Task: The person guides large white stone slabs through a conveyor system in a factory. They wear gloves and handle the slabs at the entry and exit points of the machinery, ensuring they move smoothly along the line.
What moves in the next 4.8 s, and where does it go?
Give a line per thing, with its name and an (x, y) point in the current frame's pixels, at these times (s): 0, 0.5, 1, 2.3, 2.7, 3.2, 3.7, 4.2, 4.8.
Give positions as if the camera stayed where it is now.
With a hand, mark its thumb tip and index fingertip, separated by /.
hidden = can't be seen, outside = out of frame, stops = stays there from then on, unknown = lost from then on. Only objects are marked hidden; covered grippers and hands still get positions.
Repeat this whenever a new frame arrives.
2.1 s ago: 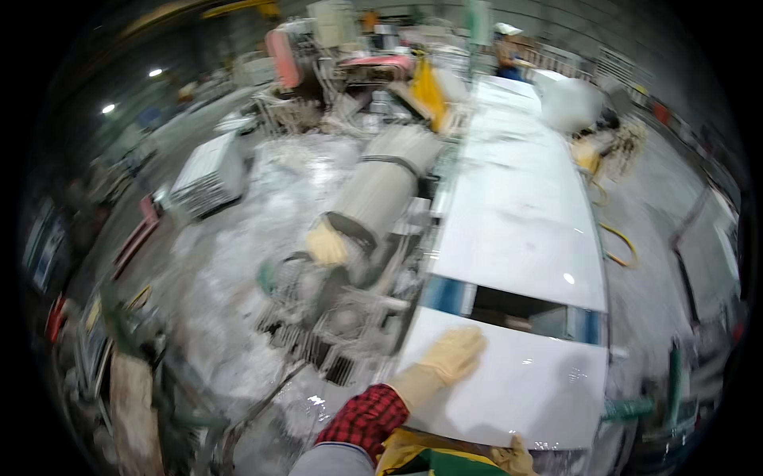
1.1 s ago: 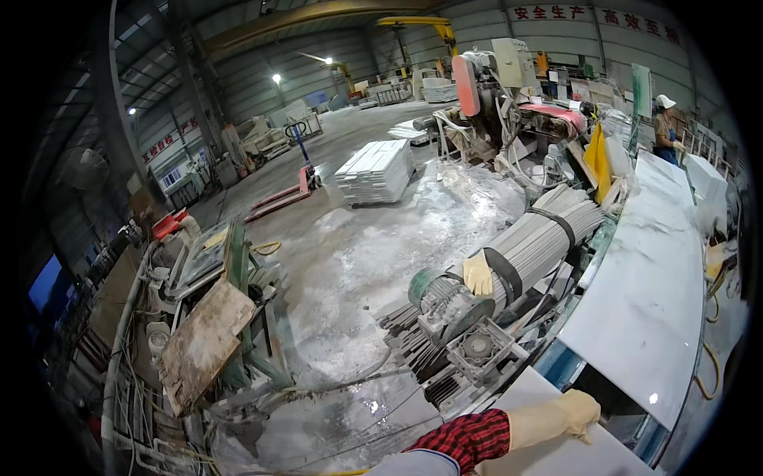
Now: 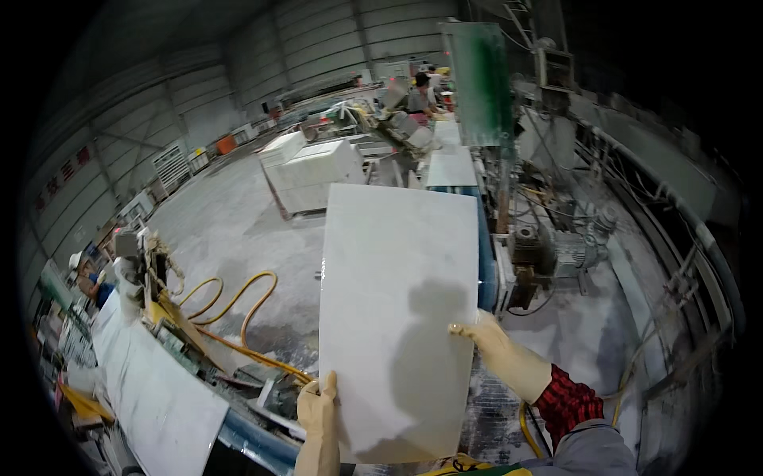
plain white stone slab: (397, 321) (486, 220) (428, 150) (445, 170) (443, 159) (437, 134) (433, 120) (426, 132) (259, 271)
left hand: (333, 376)/(332, 386) (405, 341)/(408, 354) (412, 290)/(414, 308) (424, 302)/(428, 319) (427, 291)/(434, 300) (429, 264)/(436, 271) (430, 257)/(438, 263) (434, 251)/(442, 259) (348, 398)/(362, 395)
right hand: (454, 329)/(449, 321) (508, 317)/(500, 301) (492, 290)/(485, 277) (488, 301)/(485, 310) (493, 292)/(480, 305) (490, 271)/(480, 283) (488, 253)/(482, 260) (487, 252)/(478, 260) (428, 312)/(424, 323)

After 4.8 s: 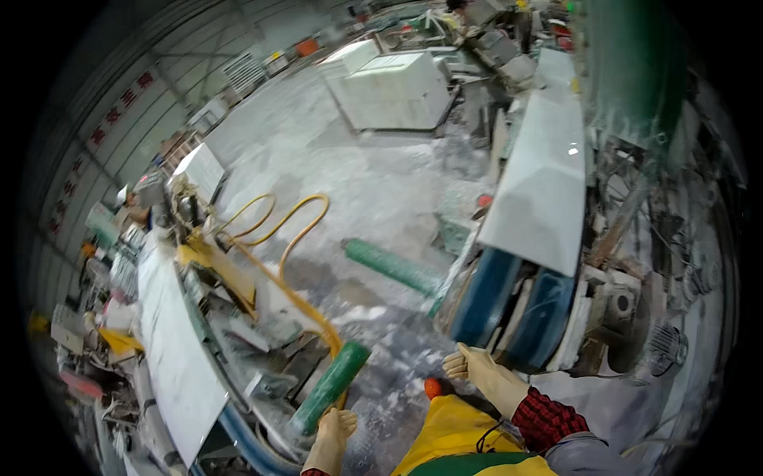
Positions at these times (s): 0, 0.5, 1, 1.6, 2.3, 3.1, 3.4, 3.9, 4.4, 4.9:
white stone slab with faint gray marks: (191, 399) (191, 399) (191, 399) (200, 414) (204, 409) (203, 413) stops
left hand: (335, 408)/(349, 411) (308, 466)/(322, 463) outside outside (206, 465)/(197, 459) stops
right hand: (452, 347)/(440, 363) (377, 417)/(379, 434) (288, 467)/(298, 475) (233, 407)/(229, 396) (239, 408)/(234, 402) (239, 412)/(233, 408) (237, 413)/(232, 408) (241, 414)/(233, 405) stops

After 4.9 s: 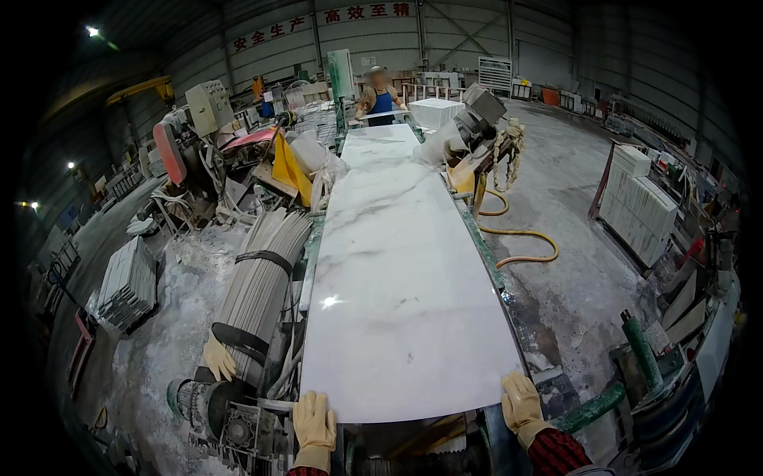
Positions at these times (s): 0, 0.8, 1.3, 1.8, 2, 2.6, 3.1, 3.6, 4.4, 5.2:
white stone slab with faint gray marks: (407, 356) (409, 359) (408, 362) (408, 364) (408, 366) (408, 368) (407, 370) (405, 371) (407, 376) (403, 381)
left hand: (332, 414)/(323, 398) (331, 417)/(321, 400) (332, 419)/(321, 403) (333, 421)/(322, 405) (333, 422)/(322, 406) (333, 424)/(322, 409) (333, 426)/(324, 411) (334, 428)/(324, 413) (334, 431)/(324, 417) (332, 433)/(324, 420)
right hand: (507, 395)/(506, 382) (507, 399)/(506, 385) (507, 401)/(507, 387) (508, 402)/(508, 389) (508, 404)/(507, 390) (509, 406)/(508, 392) (510, 408)/(509, 395) stops

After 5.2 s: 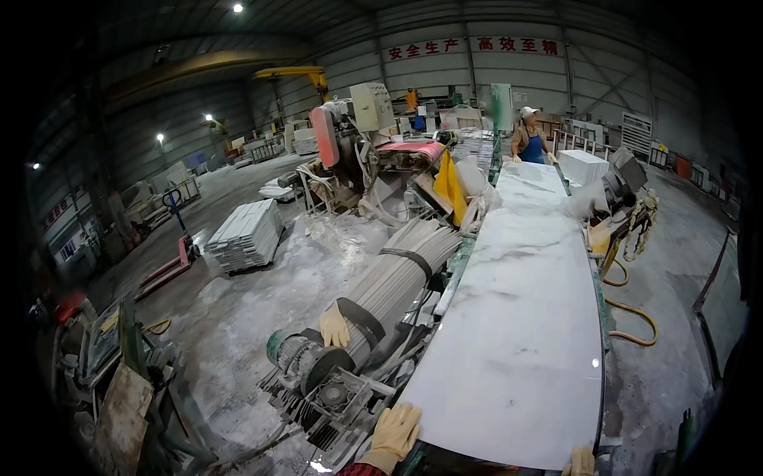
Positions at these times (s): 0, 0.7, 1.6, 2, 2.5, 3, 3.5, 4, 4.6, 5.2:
white stone slab with faint gray marks: (510, 397) (508, 404) (508, 404) (505, 407) (507, 408) (506, 406) (511, 408) (535, 398) (534, 399) (528, 400)
left hand: (418, 426)/(418, 412) (416, 429)/(417, 414) (415, 433)/(415, 420) (410, 426)/(411, 411) (418, 426)/(419, 411) (415, 424)/(416, 408) (413, 426)/(412, 409) (411, 428)/(413, 413) (410, 431)/(414, 417) (404, 432)/(408, 413)

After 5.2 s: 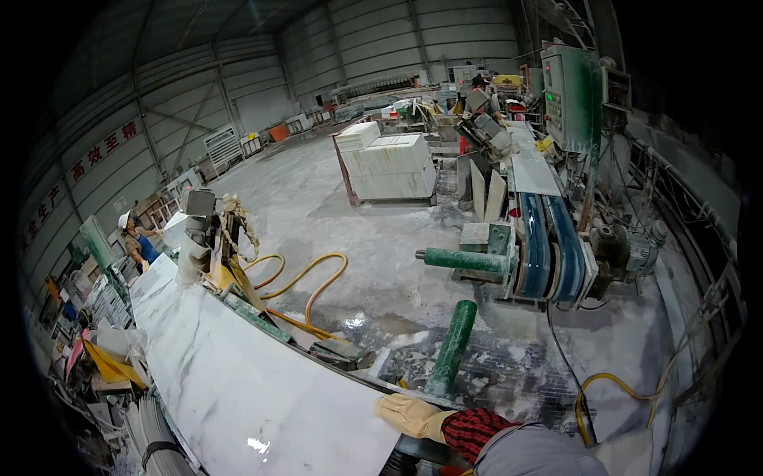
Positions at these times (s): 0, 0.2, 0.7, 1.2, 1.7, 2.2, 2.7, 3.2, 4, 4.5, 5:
white stone slab with faint gray marks: (296, 437) (298, 436) (319, 456) (309, 463) outside (429, 457) (555, 278) (583, 259) (552, 217) (550, 196) (547, 198)
left hand: outside outside outside outside outside outside (472, 344)/(471, 352) (519, 302)/(516, 313) (510, 291)/(509, 301) (522, 272)/(527, 283) (519, 262)/(525, 269)
right hand: (389, 418)/(379, 411) (390, 419)/(381, 412) (397, 456)/(382, 445) outside outside outside (563, 301)/(557, 299) (590, 301)/(581, 284) (577, 309)/(573, 317) (575, 275)/(566, 288) (569, 273)/(562, 281)

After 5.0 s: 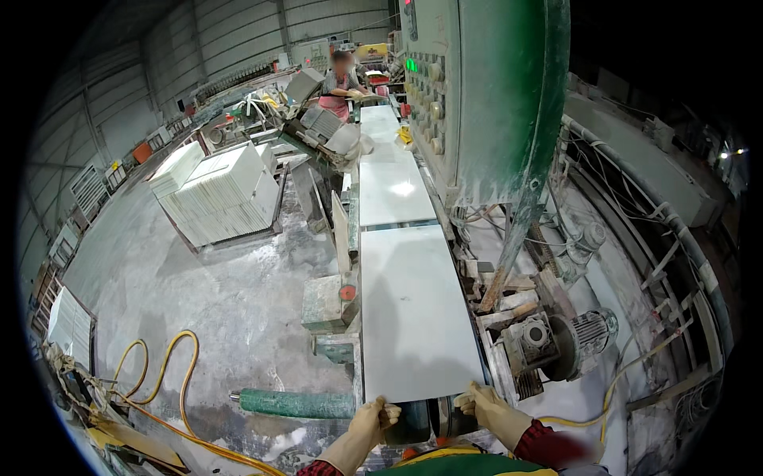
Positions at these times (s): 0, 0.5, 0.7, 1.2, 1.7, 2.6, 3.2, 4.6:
left hand: (381, 397)/(393, 405) (382, 380)/(391, 388) (383, 378)/(391, 385) outside outside unknown
right hand: (470, 382)/(460, 395) (470, 366)/(458, 382) (470, 365)/(457, 381) (424, 427)/(423, 448) outside unknown

